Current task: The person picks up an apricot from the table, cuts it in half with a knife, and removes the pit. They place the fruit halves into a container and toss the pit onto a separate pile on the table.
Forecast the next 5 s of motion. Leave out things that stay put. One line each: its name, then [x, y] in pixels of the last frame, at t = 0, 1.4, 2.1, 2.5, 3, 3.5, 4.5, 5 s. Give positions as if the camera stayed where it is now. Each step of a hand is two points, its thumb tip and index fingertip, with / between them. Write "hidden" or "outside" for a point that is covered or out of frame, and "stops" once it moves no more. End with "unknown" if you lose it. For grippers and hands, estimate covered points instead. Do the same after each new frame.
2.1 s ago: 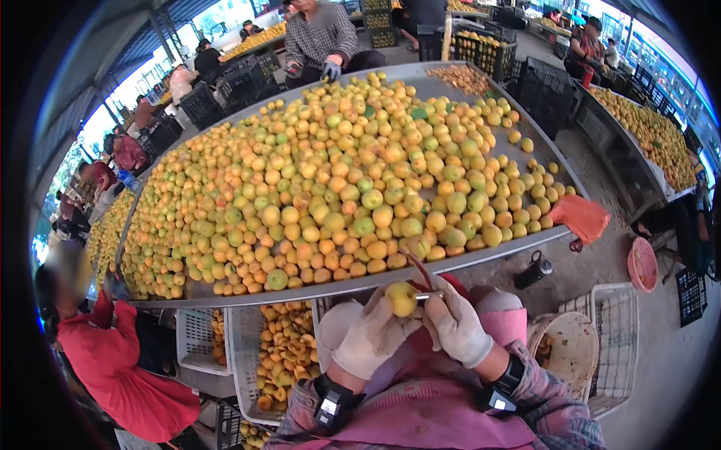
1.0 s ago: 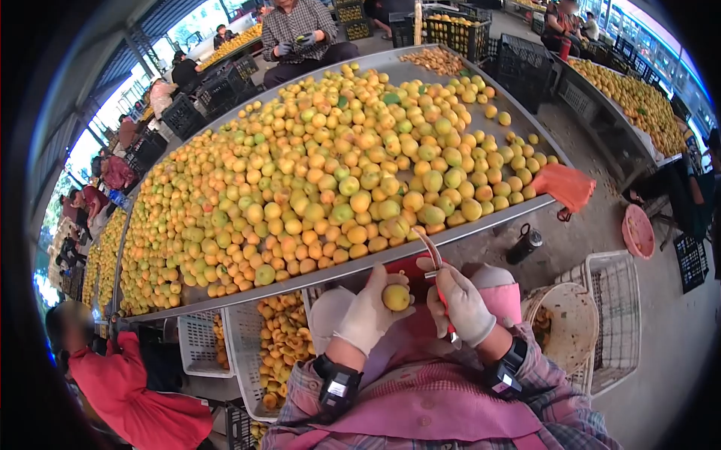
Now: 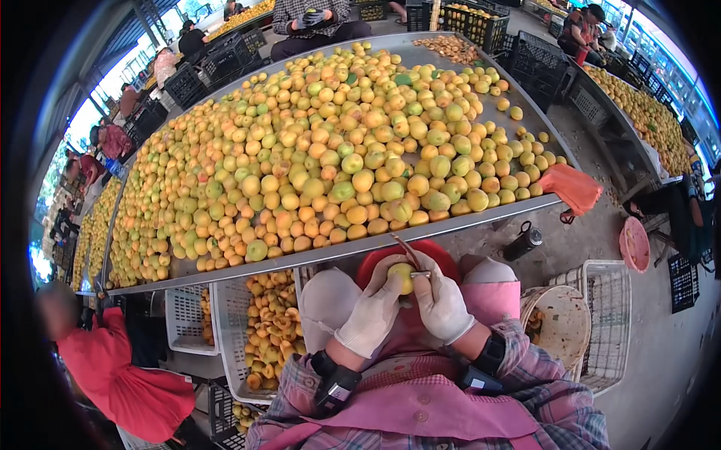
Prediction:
yellow apricot: [401, 278] [394, 267] [400, 266] [403, 269] [403, 267] [401, 266] [397, 271] [380, 269]
left hand: [398, 278]/[407, 263] [387, 273]/[398, 254] [396, 272]/[402, 252] [409, 283]/[401, 253] [416, 285]/[402, 253] [416, 280]/[404, 252] [413, 284]/[395, 253] [402, 277]/[380, 256]
right hand: [415, 277]/[414, 252] [414, 289]/[416, 281] [413, 289]/[414, 274] [417, 290]/[420, 278] [416, 291]/[419, 276] [414, 293]/[419, 278] [409, 295]/[413, 279] [397, 286]/[399, 265]

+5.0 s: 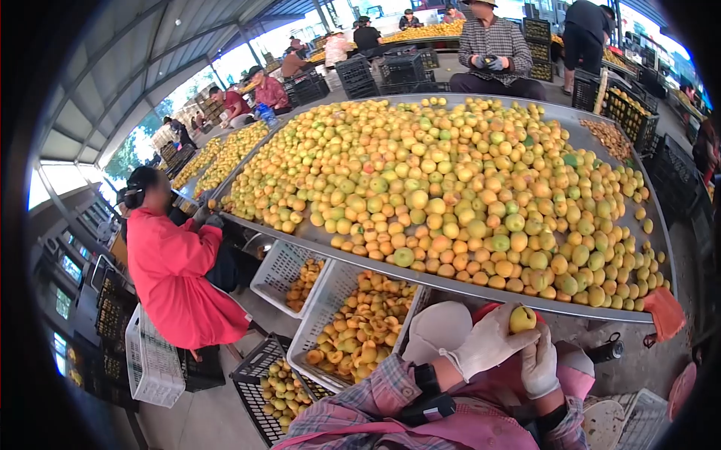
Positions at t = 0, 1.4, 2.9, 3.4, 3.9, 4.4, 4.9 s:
yellow apricot: [522, 321] [522, 323] [519, 321] [516, 332] [512, 346] [514, 344] [518, 349]
left hand: [536, 333]/[524, 310] [524, 342]/[527, 309] [535, 339]/[522, 317] [527, 344]/[514, 326] [522, 358]/[515, 336] [522, 357]/[515, 332] [524, 362]/[518, 341]
right hand: [526, 340]/[532, 324] [526, 344]/[534, 315] [519, 344]/[536, 312] [512, 359]/[516, 318] [506, 373]/[509, 333] [511, 368]/[516, 324] [513, 370]/[519, 332]

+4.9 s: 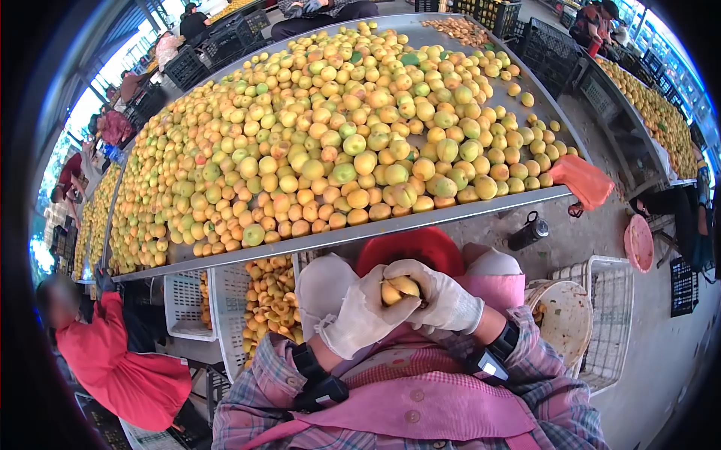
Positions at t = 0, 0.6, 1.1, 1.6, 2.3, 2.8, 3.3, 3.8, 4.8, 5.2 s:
red-handled pitting knife: [415, 297] [414, 301] [413, 286] [412, 288] [404, 292] [414, 286] [429, 290] [404, 301] [432, 280] [507, 245]
yellow apricot: [399, 290] [397, 291] [400, 278] [400, 281] [393, 286] [382, 280] [373, 286] [370, 299] [262, 319] [394, 271]
apricot half: hidden [408, 285] [411, 275] [413, 279] [405, 284] [414, 280] [427, 268] [392, 286] hidden hidden
left hand: [414, 302]/[396, 280] [403, 309]/[395, 285] [405, 294]/[396, 270] [404, 293]/[405, 283] [396, 293]/[398, 283] [395, 285]/[389, 274] [379, 287]/[386, 272] [374, 299]/[392, 289] [269, 323]/[268, 307] [405, 287]/[409, 255]
right hand: [406, 317]/[387, 272] [398, 316]/[385, 277] [400, 307]/[391, 264] [398, 306]/[392, 267] [387, 305]/[387, 274] [395, 294]/[401, 274] [416, 281]/[415, 254] [396, 300]/[383, 269] [426, 277]/[426, 300] [481, 227]/[480, 257]

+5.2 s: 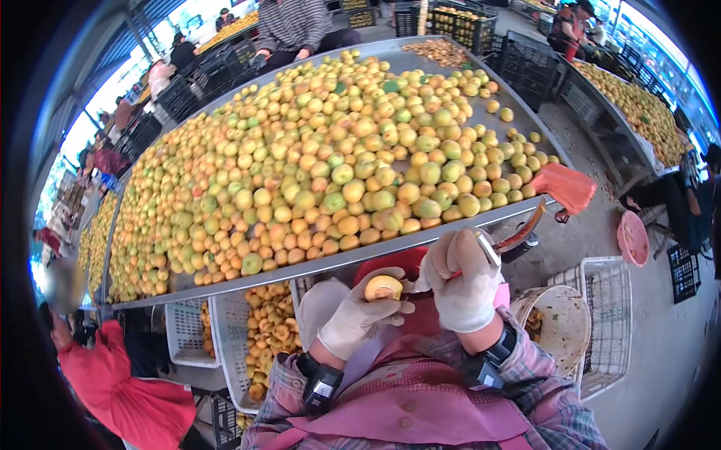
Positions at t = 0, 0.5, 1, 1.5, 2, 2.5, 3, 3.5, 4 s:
red-handled pitting knife: [479, 256] [477, 273] [464, 256] [464, 254] [451, 246] [397, 266] [397, 267] [410, 274] [443, 260]
yellow apricot: [383, 289] [409, 290] [405, 300] [414, 321] [411, 312] [377, 269] [366, 283] [304, 296] hidden
left hand: [393, 303]/[396, 274] [431, 301]/[428, 282] [428, 309]/[425, 297] [426, 330]/[422, 284] [421, 319]/[417, 284] [367, 268]/[379, 262] [351, 274]/[362, 278] [305, 300]/[292, 283] [262, 328]/[264, 327]
right hand: [453, 243]/[455, 269] [429, 267]/[453, 279] [424, 276]/[445, 278] [446, 243]/[453, 278] [453, 221]/[451, 258] [376, 273]/[380, 259] [378, 283]/[371, 273] [396, 267]/[392, 266] [433, 248]/[422, 251]

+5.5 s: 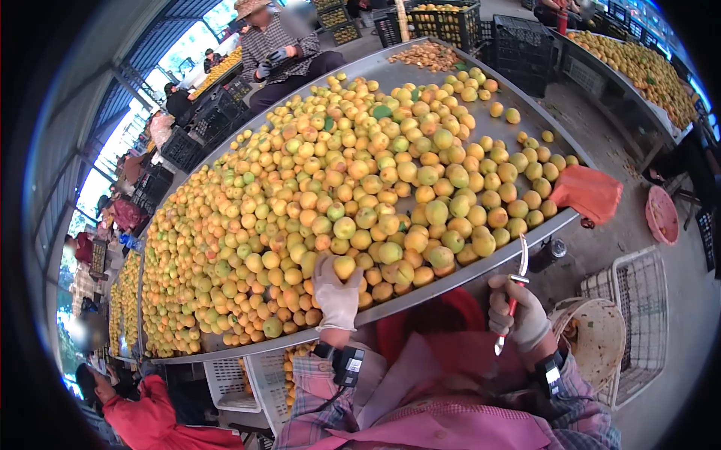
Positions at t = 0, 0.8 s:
red-handled pitting knife: [515, 292] [534, 293]
yellow apricot: [344, 267] [367, 263]
left hand: [361, 272]/[339, 259] [374, 273]/[372, 260]
right hand: [515, 283]/[496, 283] [534, 281]/[515, 279]

